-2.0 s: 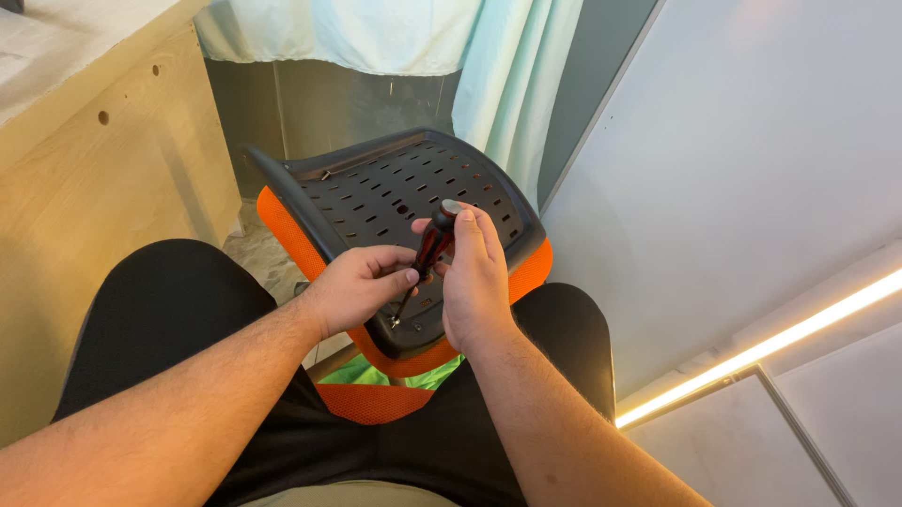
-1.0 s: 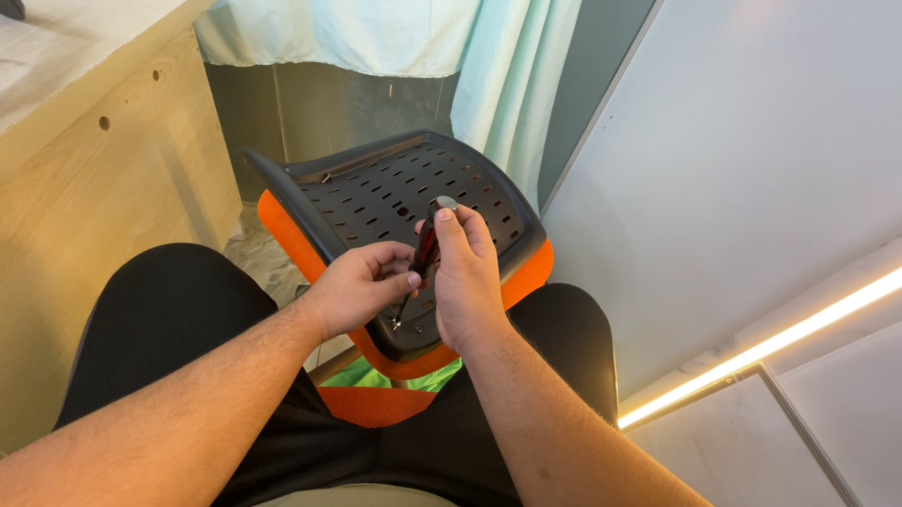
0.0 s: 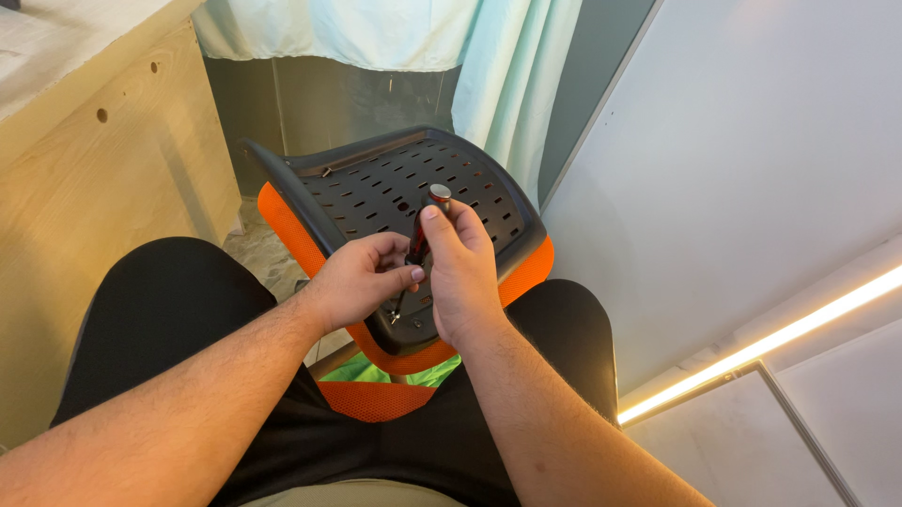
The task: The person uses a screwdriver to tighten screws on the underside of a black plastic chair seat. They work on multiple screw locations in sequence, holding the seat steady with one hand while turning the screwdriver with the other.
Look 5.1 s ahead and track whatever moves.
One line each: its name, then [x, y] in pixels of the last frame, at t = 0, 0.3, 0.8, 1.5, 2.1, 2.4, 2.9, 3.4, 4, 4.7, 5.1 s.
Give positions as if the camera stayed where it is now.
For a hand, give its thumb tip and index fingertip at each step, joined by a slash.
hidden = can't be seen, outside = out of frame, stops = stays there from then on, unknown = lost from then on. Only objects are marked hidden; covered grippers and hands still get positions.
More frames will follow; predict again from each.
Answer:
left hand: [416, 273]/[421, 260] [414, 277]/[419, 261] [413, 273]/[425, 264] [413, 273]/[421, 263] [411, 273]/[419, 261] [413, 273]/[416, 261] [383, 319]/[390, 317] [391, 327]/[376, 329] [393, 325]/[387, 328] [394, 329]/[386, 328] [385, 323]/[393, 325]
right hand: [437, 206]/[428, 199] [432, 207]/[425, 201] [444, 212]/[432, 209] [436, 204]/[430, 193] [439, 202]/[436, 183] [437, 203]/[448, 177] [436, 203]/[420, 180] [426, 213]/[421, 179] [412, 219]/[418, 185] stops

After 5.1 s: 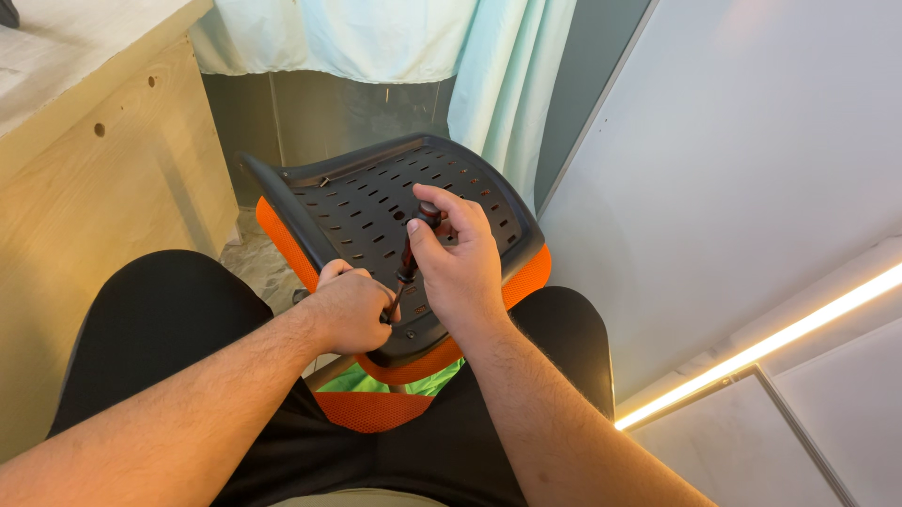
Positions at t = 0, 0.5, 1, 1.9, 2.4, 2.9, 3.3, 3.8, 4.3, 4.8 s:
left hand: [385, 331]/[392, 332] [395, 335]/[378, 332] [394, 335]/[387, 331] [396, 338]/[376, 335] [390, 333]/[386, 338] [396, 329]/[371, 329] [398, 334]/[377, 328] [392, 333]/[393, 330] [392, 333]/[376, 329] [395, 333]/[384, 329]
right hand: [414, 226]/[415, 194] [430, 215]/[417, 182] [414, 224]/[416, 191] [438, 217]/[427, 181] [422, 224]/[423, 194] [426, 216]/[427, 178] [433, 219]/[426, 180] [422, 221]/[421, 196] [436, 214]/[426, 178] [413, 222]/[416, 185]

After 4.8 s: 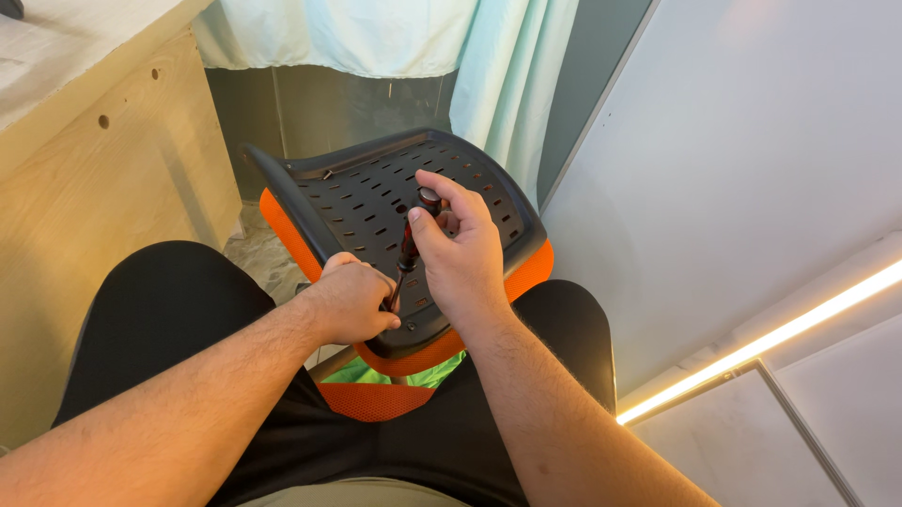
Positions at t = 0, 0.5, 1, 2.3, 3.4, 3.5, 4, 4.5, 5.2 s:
red and black screwdriver: [410, 246] [418, 245] [415, 245] [419, 249] [404, 230] [394, 236] [387, 253] [428, 262] [369, 237]
small silver screw: hidden hidden hidden hidden [337, 218] [329, 217] [348, 236] [402, 263] [325, 216]
left hand: [397, 329]/[387, 324] [395, 329]/[391, 330] [398, 330]/[380, 325] [402, 330]/[386, 326] [338, 229]/[328, 218] [331, 226]/[321, 210] [347, 246]/[344, 234] [399, 273]/[401, 261] [322, 223]/[318, 212]
right hand: [416, 216]/[419, 180] [429, 217]/[436, 173] [422, 216]/[428, 177] [422, 221]/[435, 175] [392, 243]/[394, 204] [380, 250]/[386, 218] [373, 268]/[375, 238] [420, 273]/[425, 246] [372, 252]/[380, 227]

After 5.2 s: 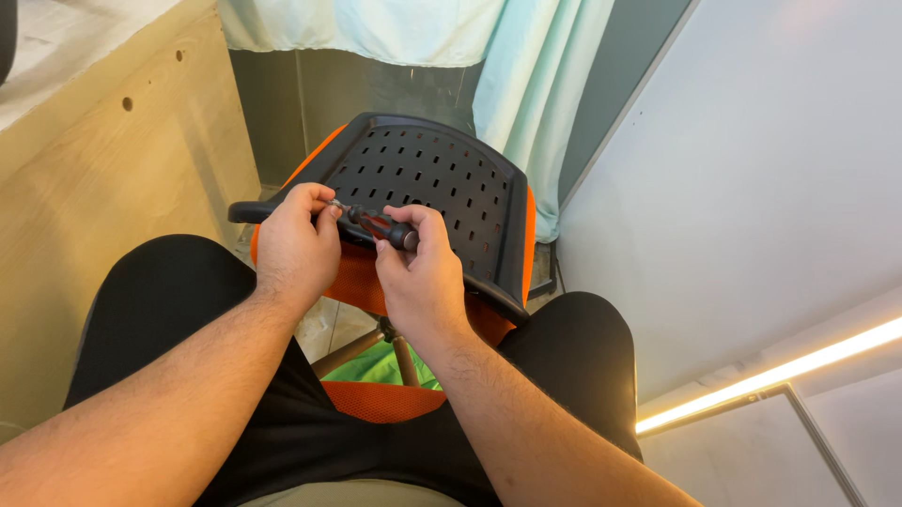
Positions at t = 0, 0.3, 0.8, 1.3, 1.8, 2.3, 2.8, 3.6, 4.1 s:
red and black screwdriver: [379, 227] [383, 229] [431, 232] [421, 246] [450, 251] [451, 252] [448, 251] [449, 251] [434, 246]
black perforated chair seat with orange cushion: [411, 207] [406, 204] [399, 203] [401, 212] [397, 218] [396, 216] [383, 214] stops
small silver screw: [337, 203] [338, 209] [384, 235] [383, 262] [381, 285] [380, 306] [388, 309] [384, 319] [389, 313]
left hand: [334, 210]/[330, 199] [337, 213]/[331, 202] [380, 243]/[378, 231] [368, 279]/[374, 274] [374, 320]/[374, 306] [381, 314]/[377, 300] [386, 315]/[384, 306] [381, 315]/[383, 308] [389, 317]/[395, 307]
right hand: [381, 242]/[390, 217] [386, 244]/[396, 225] [434, 237]/[447, 220] [425, 257]/[434, 235] [450, 261]/[458, 237] [451, 262]/[457, 239] [448, 259]/[458, 239] [449, 261]/[460, 240] [438, 244]/[457, 223]

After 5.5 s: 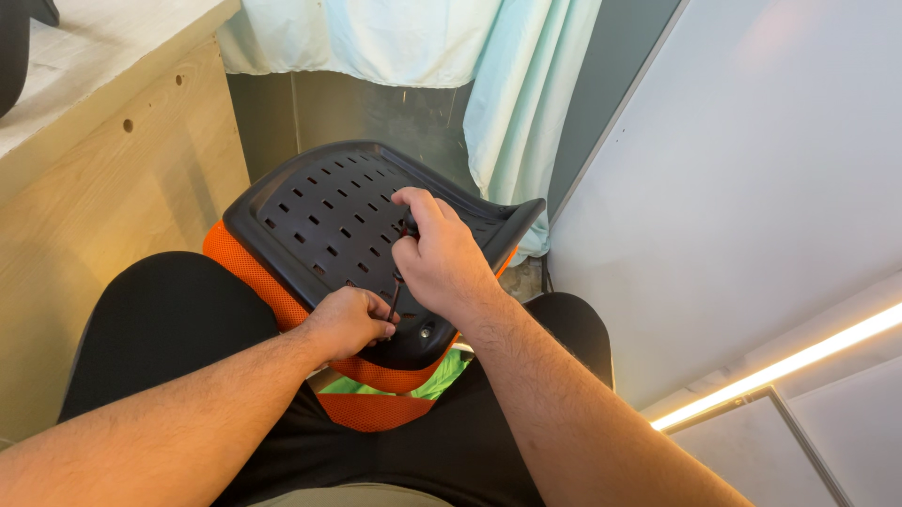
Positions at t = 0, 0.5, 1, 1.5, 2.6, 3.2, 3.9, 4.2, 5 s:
red and black screwdriver: [403, 251] [402, 249] [393, 243] [390, 252] [381, 239] [399, 253] [402, 257] [403, 255] [408, 252]
left hand: [394, 328]/[393, 325] [391, 328]/[393, 329] [396, 328]/[398, 330] [391, 335]/[391, 332] [389, 335]/[376, 332] [404, 280]/[408, 268] [405, 281]/[406, 270] [401, 278]/[409, 270] [400, 278]/[416, 271]
right hand: [406, 236]/[398, 194] [399, 226]/[391, 178] [390, 231]/[384, 183] [388, 246]/[383, 207] [379, 227]/[371, 183] [414, 211]/[393, 204] [412, 209]/[407, 216] [420, 211]/[406, 215] [432, 209]/[403, 213]

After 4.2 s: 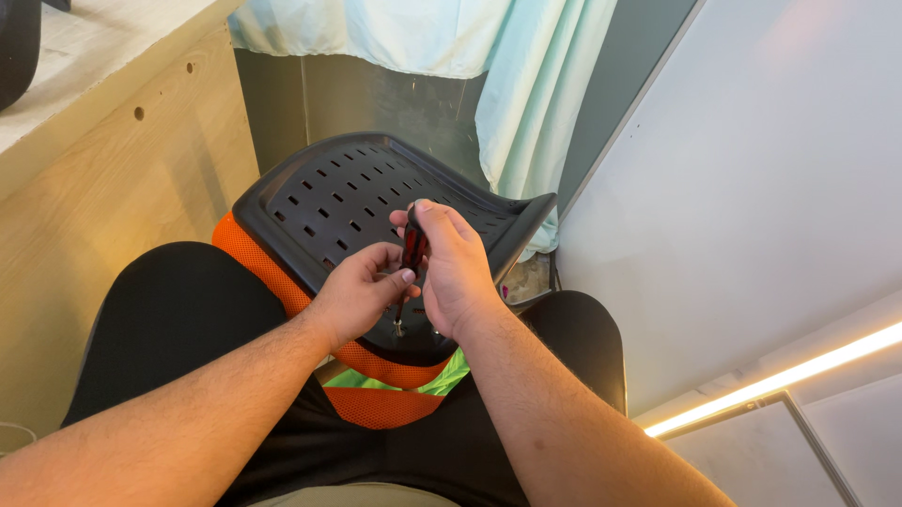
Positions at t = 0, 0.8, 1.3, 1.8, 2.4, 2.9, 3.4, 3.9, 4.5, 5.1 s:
right hand: [429, 205]/[415, 209] [443, 203]/[413, 207] [431, 210]/[425, 209] [426, 207]/[416, 216] [439, 215]/[411, 212] [441, 213]/[414, 213] [437, 218]/[417, 213] [431, 221]/[423, 223] [435, 223]/[421, 223] [448, 215]/[416, 216]

